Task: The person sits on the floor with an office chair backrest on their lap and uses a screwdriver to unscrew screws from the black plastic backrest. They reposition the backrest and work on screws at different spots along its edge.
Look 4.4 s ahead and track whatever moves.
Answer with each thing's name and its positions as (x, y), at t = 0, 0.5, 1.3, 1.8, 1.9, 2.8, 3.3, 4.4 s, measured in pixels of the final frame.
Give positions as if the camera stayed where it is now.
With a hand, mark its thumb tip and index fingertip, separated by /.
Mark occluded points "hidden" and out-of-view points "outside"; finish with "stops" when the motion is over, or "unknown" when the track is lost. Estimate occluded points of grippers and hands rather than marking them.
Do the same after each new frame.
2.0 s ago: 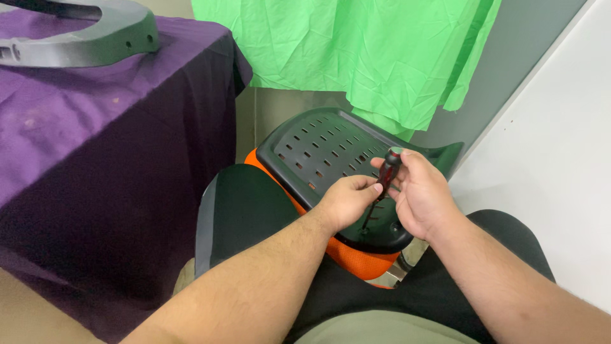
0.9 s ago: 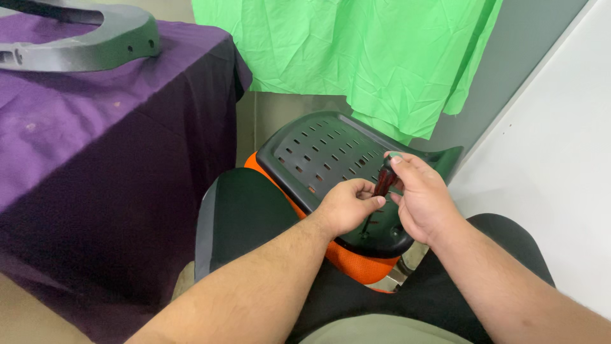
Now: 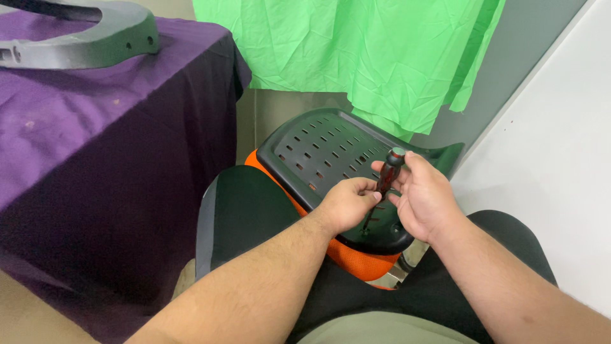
left hand: (381, 196)/(381, 189) (380, 196)/(380, 189) (382, 198)/(381, 192) (359, 235)/(360, 230) (359, 233)/(362, 230) (361, 235)/(360, 229) (358, 235)/(361, 229) (379, 194)/(380, 188)
right hand: (409, 157)/(393, 159) (409, 155)/(393, 156) (402, 155)/(387, 144) (386, 158)/(373, 146) (381, 160)/(375, 149) (378, 161)/(370, 146) (383, 158)/(370, 145) (398, 155)/(387, 147)

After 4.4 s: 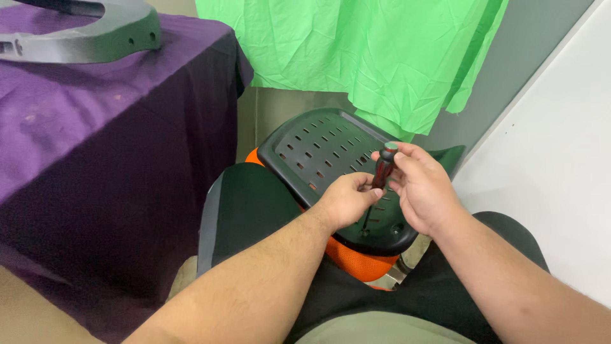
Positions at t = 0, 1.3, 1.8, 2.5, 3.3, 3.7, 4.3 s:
right hand: (399, 155)/(388, 147) (414, 150)/(397, 155) (415, 150)/(396, 156) (412, 149)/(399, 151) (409, 149)/(396, 153) (408, 146)/(400, 148) (404, 147)/(394, 147)

